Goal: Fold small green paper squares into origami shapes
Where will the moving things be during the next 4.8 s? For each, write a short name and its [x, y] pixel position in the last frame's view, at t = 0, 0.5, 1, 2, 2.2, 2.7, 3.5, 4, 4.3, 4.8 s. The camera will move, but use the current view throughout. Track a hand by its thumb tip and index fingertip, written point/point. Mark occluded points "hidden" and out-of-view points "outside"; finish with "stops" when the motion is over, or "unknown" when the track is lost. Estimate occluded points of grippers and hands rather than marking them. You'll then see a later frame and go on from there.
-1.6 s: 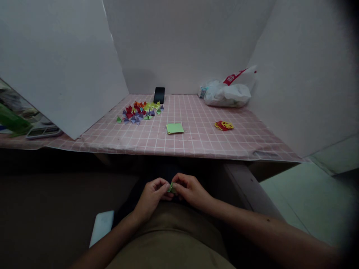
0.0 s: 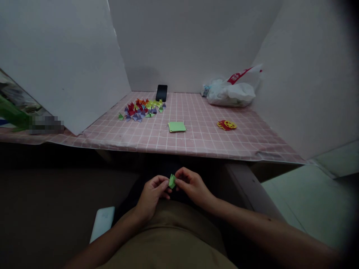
folded green origami paper: [172, 182] [172, 187] [174, 190] [174, 187] [171, 184] [174, 185] [171, 182] [171, 180] [171, 182] [172, 186]
left hand: [170, 181]/[171, 183] [166, 190]/[171, 192] [168, 191]/[172, 196] [170, 188]/[170, 190] [169, 186]/[169, 187] [172, 188]/[169, 185] [167, 183]/[165, 187] [165, 183]/[163, 187] [166, 182]/[164, 174] [170, 185]/[170, 189]

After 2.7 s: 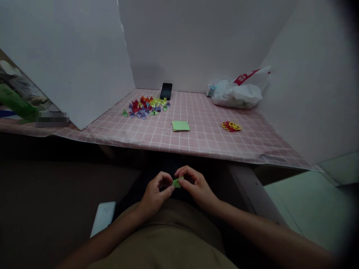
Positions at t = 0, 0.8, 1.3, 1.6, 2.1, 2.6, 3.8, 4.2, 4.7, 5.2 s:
folded green origami paper: [177, 183] [174, 180] [174, 178] [174, 180] [175, 185] [175, 188] [172, 176] stops
left hand: [175, 186]/[172, 183] [170, 181]/[168, 185] [168, 181]/[165, 184] [169, 180]/[167, 172] [172, 183]/[172, 187] [173, 184]/[171, 190] [172, 179]/[167, 184] [172, 180]/[169, 185] [171, 178]/[167, 180] [172, 180]/[169, 175]
right hand: [179, 179]/[179, 180] [179, 179]/[181, 182] [181, 177]/[182, 181] [180, 179]/[181, 181] [178, 182]/[179, 185] [176, 183]/[178, 188] [172, 185]/[176, 190] [171, 185]/[175, 191] [171, 185]/[175, 193] [174, 186]/[171, 189]

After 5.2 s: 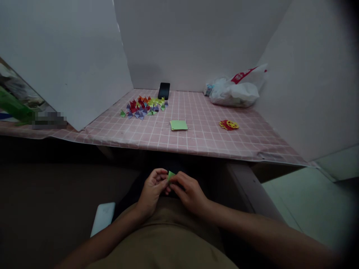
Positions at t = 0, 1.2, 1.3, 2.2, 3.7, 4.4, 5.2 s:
folded green origami paper: [171, 176] [171, 181] [171, 181] [172, 182] [170, 189] [170, 192] [171, 196]
left hand: [170, 179]/[167, 174] [168, 180]/[168, 182] [168, 180]/[168, 182] [168, 180]/[170, 183] [171, 181]/[170, 184] [172, 182]/[171, 185] [174, 188]/[170, 189]
right hand: [172, 185]/[169, 189] [172, 180]/[174, 185] [173, 179]/[174, 184] [175, 183]/[179, 186] [171, 182]/[175, 186] [171, 184]/[174, 186] [173, 184]/[175, 191]

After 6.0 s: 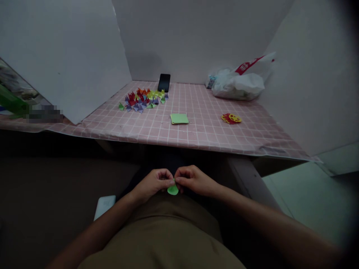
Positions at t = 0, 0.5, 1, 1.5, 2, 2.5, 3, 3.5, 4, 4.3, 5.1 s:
folded green origami paper: [173, 189] [174, 187] [174, 186] [176, 190] [171, 177] [169, 172] [172, 174] [174, 166] [174, 169] [173, 171] [172, 176]
left hand: [176, 183]/[172, 183] [177, 181]/[174, 183] [176, 176]/[172, 184] [177, 183]/[174, 177] [168, 171]/[168, 169] [165, 168]/[162, 167] [167, 174]/[168, 173] [167, 174]/[169, 173] [171, 180]/[176, 179] [170, 176]/[170, 173] [171, 172]/[173, 173]
right hand: [175, 181]/[177, 186] [176, 179]/[178, 186] [175, 178]/[178, 185] [175, 180]/[178, 186] [175, 177]/[175, 177] [173, 179]/[168, 172] [178, 169]/[177, 171] [174, 172]/[177, 172] [175, 170]/[178, 171] [176, 171]/[179, 172] [173, 173]/[176, 173]

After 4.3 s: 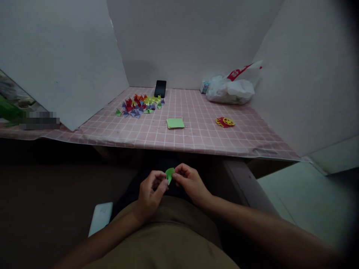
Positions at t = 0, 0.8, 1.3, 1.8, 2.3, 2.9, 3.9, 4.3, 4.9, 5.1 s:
folded green origami paper: [169, 175] [169, 180] [169, 180] [168, 181] [169, 182] [169, 183] [168, 184] stops
right hand: [172, 175]/[175, 176] [169, 177]/[173, 177] [170, 182]/[172, 177] [170, 178]/[172, 176] [169, 182]/[171, 179] [169, 180]/[172, 179] [169, 182]/[171, 180] [170, 178]/[172, 178] stops

